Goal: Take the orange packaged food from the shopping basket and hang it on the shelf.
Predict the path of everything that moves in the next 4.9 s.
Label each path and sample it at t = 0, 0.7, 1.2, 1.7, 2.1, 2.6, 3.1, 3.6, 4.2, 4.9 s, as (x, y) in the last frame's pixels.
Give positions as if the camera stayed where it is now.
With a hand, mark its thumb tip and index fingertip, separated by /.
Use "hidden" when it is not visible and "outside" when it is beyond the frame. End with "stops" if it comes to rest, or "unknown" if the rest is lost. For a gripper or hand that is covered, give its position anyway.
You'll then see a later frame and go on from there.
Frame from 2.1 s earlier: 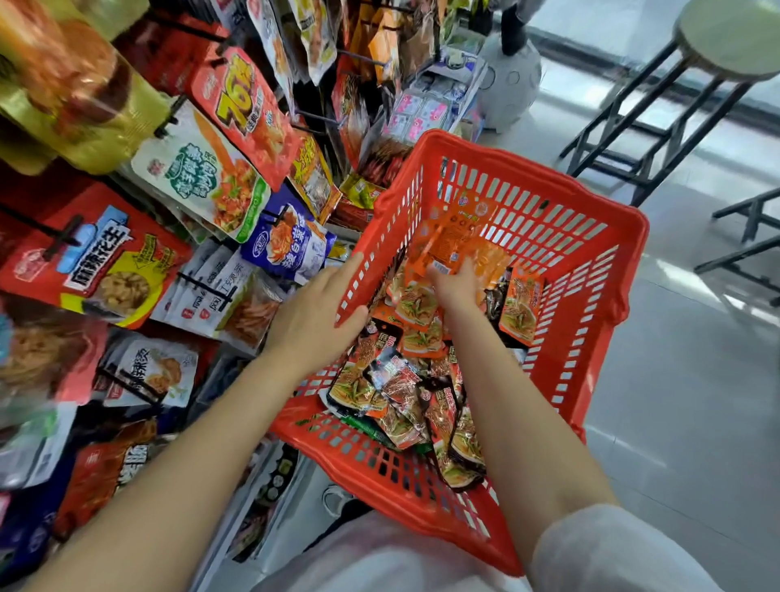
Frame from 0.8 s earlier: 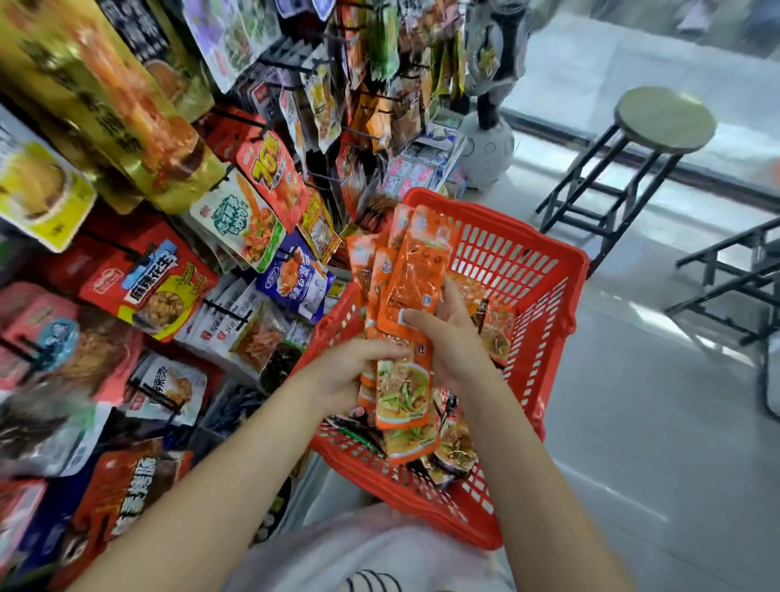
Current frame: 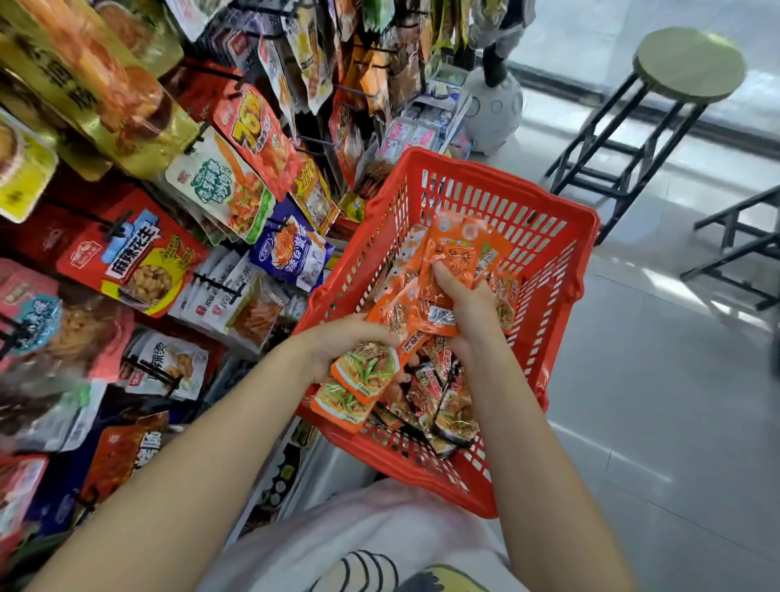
bunch of orange snack packets: (408, 311) (412, 298) (399, 300) (387, 295) (372, 288) (308, 254) hidden hidden hidden hidden
left hand: (403, 346)/(400, 342) (370, 263)/(362, 280) (380, 273)/(345, 277) (395, 297)/(354, 284) (372, 279)/(329, 276) (306, 229)/(340, 228) unknown
right hand: (427, 266)/(437, 264) (449, 269)/(464, 252) (439, 254)/(459, 244) (419, 252)/(447, 240) (397, 267)/(411, 255) (310, 214)/(330, 182) unknown

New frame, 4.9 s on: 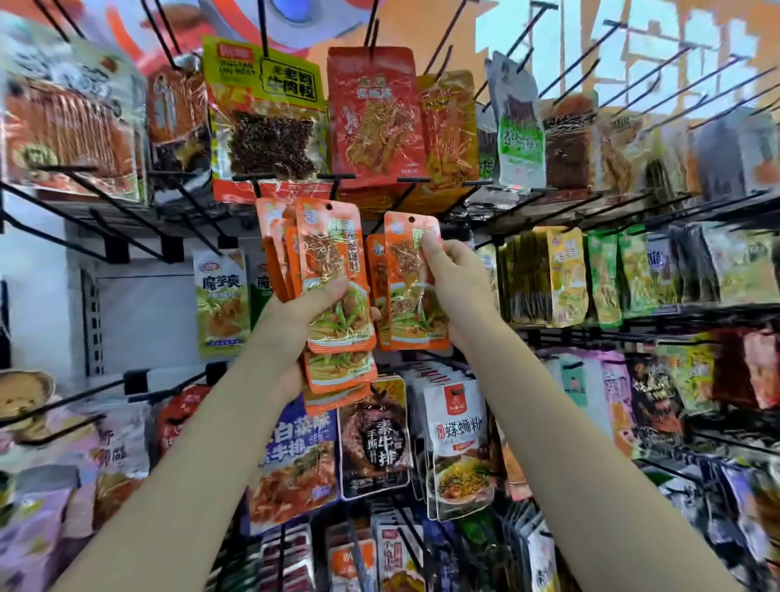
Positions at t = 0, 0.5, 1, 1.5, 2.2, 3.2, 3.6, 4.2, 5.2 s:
bunch of orange snack packets: (331, 293) (336, 287) (306, 307) (343, 295) (326, 290) (335, 294) (332, 295) (330, 292) (338, 309)
left hand: (354, 284)/(356, 286) (358, 286)/(361, 279) (325, 258)/(344, 287) (362, 288)/(360, 271) (342, 280)/(350, 288) (349, 279)/(360, 280) (367, 273)/(355, 275) (340, 276)/(351, 286) (340, 295)/(352, 286)
right hand: (427, 231)/(426, 265) (403, 230)/(408, 249) (419, 247)/(413, 252) (416, 239)/(420, 261) (415, 226)/(410, 261) (421, 229)/(417, 268) (420, 233)/(432, 246) (420, 229)/(412, 262) (428, 227)/(415, 263)

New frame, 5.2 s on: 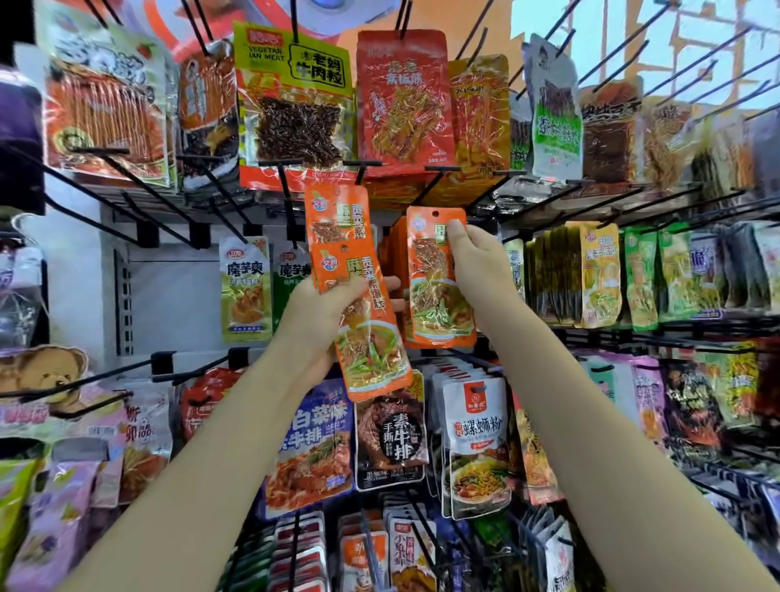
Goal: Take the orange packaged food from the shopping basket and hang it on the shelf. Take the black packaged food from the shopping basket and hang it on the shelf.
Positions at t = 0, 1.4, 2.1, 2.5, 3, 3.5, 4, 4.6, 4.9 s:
bunch of orange snack packets: (360, 299) (377, 285) (435, 281) (423, 284) (420, 284) hidden hidden hidden hidden
left hand: (362, 286)/(374, 277) (374, 282)/(377, 282) (428, 298)/(423, 235) (406, 299)/(404, 245) (413, 285)/(406, 246) outside/(710, 589) outside outside outside
right hand: (455, 218)/(440, 255) (457, 208)/(461, 222) (442, 226)/(439, 260) (418, 280)/(426, 240) (443, 283)/(446, 252) outside outside outside outside

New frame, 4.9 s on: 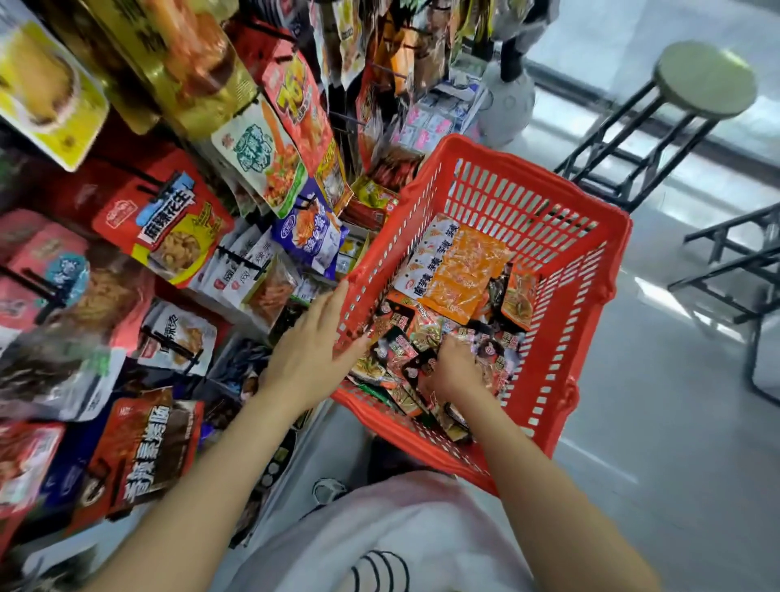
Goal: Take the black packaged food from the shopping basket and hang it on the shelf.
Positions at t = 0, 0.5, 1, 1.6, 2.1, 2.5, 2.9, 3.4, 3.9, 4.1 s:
bunch of black snack packets: (412, 366) (398, 362) (398, 357) (387, 354) (407, 335) (405, 333) (414, 344) (395, 372) (404, 371) (398, 375)
small bunch of orange snack packets: hidden hidden hidden hidden hidden hidden (384, 319) (403, 316) stops
left hand: (366, 335)/(342, 276) (375, 384)/(338, 291) (375, 382)/(337, 292) (372, 379)/(337, 291) (372, 376)/(339, 294) (371, 374)/(338, 293) (375, 392)/(337, 293) stops
right hand: (423, 380)/(446, 347) (411, 350)/(429, 324) (405, 342)/(424, 335) (371, 348)/(399, 328) (414, 322)/(419, 323) (406, 313)/(415, 313) (420, 326)/(425, 332) (376, 382)/(396, 372) (392, 362)/(415, 320) (392, 368)/(410, 323)

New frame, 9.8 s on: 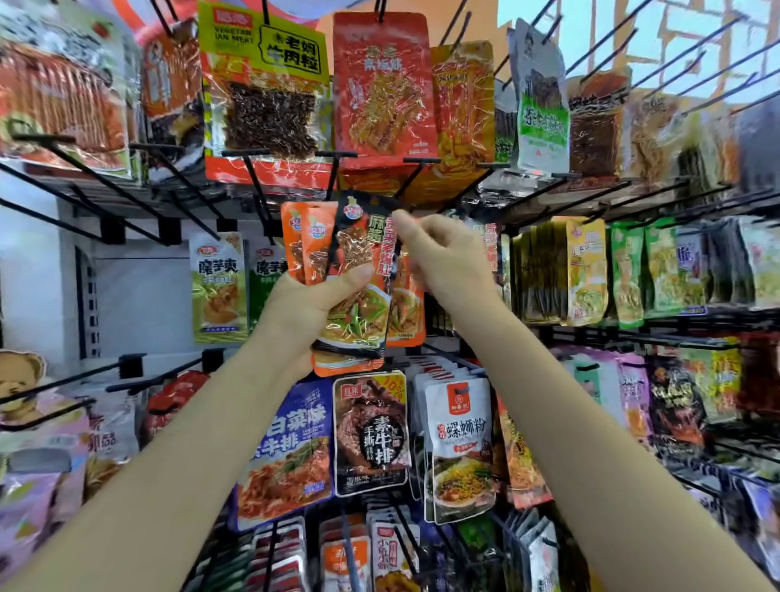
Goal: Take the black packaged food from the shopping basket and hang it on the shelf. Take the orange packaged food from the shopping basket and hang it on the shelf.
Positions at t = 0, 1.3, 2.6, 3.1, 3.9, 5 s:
bunch of black snack packets: (360, 275) (476, 302) (476, 302) (476, 302) (476, 302) hidden
small bunch of orange snack packets: (311, 262) (396, 287) (411, 278) (407, 280) (399, 260) hidden
left hand: (383, 271)/(365, 267) (408, 260)/(398, 261) (416, 258)/(390, 221) (413, 298)/(402, 228) (471, 316)/(460, 268) outside
right hand: (397, 216)/(406, 253) (419, 244)/(419, 266) (425, 205)/(422, 240) (423, 224)/(446, 218) (501, 289)/(498, 257) outside

